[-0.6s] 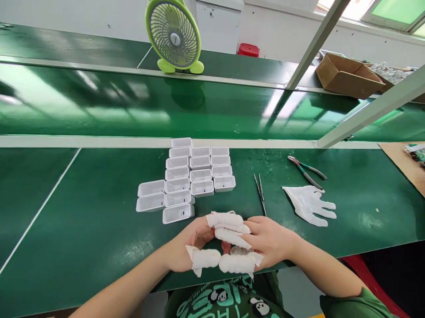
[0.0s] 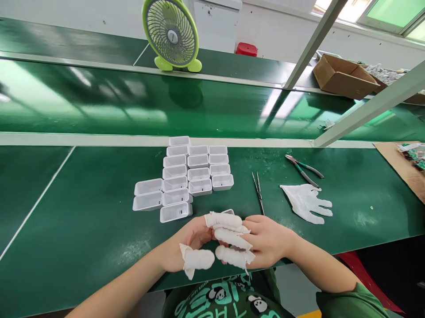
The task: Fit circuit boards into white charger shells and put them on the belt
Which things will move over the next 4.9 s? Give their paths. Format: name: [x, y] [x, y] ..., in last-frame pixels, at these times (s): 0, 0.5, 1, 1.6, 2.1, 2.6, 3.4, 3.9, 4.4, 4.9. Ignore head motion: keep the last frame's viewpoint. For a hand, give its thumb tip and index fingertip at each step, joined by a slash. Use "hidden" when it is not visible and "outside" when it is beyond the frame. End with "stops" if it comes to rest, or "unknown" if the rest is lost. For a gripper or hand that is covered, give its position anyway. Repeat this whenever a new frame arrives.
circuit board with white plug: [356, 125] [356, 125] [356, 125] [356, 125] [356, 125] [356, 125] [356, 125] [356, 125] [229, 125] [255, 220]
left hand: [214, 261]/[240, 228] [220, 225]/[223, 220] [227, 232]/[231, 223] [226, 227]/[230, 218] [226, 226]/[230, 219] [223, 228]/[230, 216] [231, 234]/[238, 214] [230, 236]/[234, 221] [231, 234]/[236, 213] [234, 234]/[227, 207]
right hand: [231, 260]/[223, 251] [238, 252]/[240, 245] [239, 251]/[236, 244] [243, 241]/[246, 245] [239, 243]/[246, 247] [239, 244]/[245, 244] [263, 137]/[269, 131] [251, 138]/[250, 127] [240, 133]/[241, 127] [253, 248]/[248, 197]

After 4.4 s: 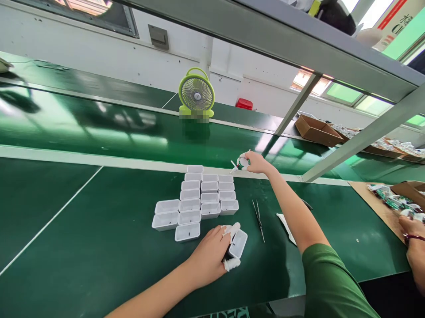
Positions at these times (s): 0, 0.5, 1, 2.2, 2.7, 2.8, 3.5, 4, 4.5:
circuit board with white plug: [242, 163] [257, 235] [250, 242] [247, 242] [246, 240] [246, 239] [244, 237] [244, 245] [242, 243]
left hand: [233, 259]/[239, 236] [239, 254]/[234, 228] [232, 248]/[237, 227] [235, 246]/[239, 221] [236, 248]/[238, 221] [236, 249]/[238, 221] [236, 250]/[238, 221] [239, 259]/[243, 225] [236, 258]/[239, 236]
right hand: [242, 166]/[242, 161] [259, 260]/[253, 217] [249, 261]/[248, 223] [250, 263]/[246, 221] [249, 265]/[244, 221] [251, 260]/[245, 221] [250, 257]/[248, 219] [250, 273]/[243, 227] [239, 262]/[239, 233]

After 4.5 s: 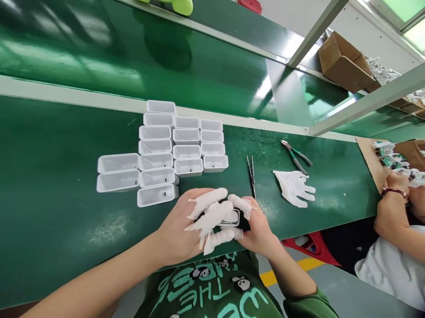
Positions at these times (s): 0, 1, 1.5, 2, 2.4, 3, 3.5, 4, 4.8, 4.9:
white charger shell: [229, 217] [227, 218] [221, 213] [233, 207] [241, 201] [238, 202] [236, 204] [221, 243] [260, 140] [267, 105]
circuit board with white plug: [231, 216] [227, 213] [221, 209] [231, 199] [240, 197] [238, 200] [236, 199] [219, 208] [270, 124] [272, 93]
left hand: [223, 224]/[227, 205] [213, 217]/[224, 224] [216, 200]/[219, 184] [205, 202]/[216, 197] [208, 199]/[218, 195] [210, 207]/[222, 201] [204, 213]/[216, 199] [219, 243]/[226, 215] [221, 220]/[227, 188] [222, 218]/[229, 188]
right hand: [227, 223]/[229, 197] [225, 222]/[229, 205] [223, 226]/[216, 212] [252, 215]/[245, 201] [247, 224]/[259, 198] [241, 218]/[249, 195] [243, 211]/[245, 201] [241, 221]/[226, 217] [265, 142]/[270, 142] [266, 111]/[276, 107]

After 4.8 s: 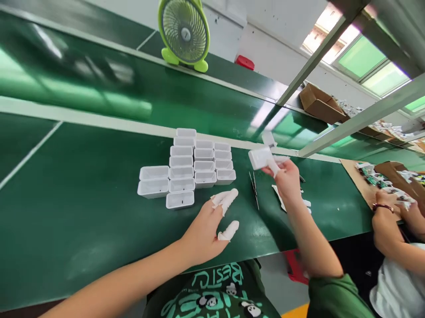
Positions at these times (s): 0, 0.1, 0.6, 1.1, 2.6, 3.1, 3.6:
white charger shell: [260, 158] [263, 134] [258, 134] stops
circuit board with white plug: [267, 147] [267, 126] [256, 127] stops
left hand: [232, 222]/[238, 192] [232, 221]/[239, 194] [226, 217]/[239, 199] [227, 207]/[239, 194] unknown
right hand: [263, 160]/[268, 160] [263, 138]/[270, 135] [256, 173]/[255, 167] [284, 174]/[262, 181] [270, 188]/[260, 171] [252, 216]/[234, 190] [253, 214]/[234, 193]

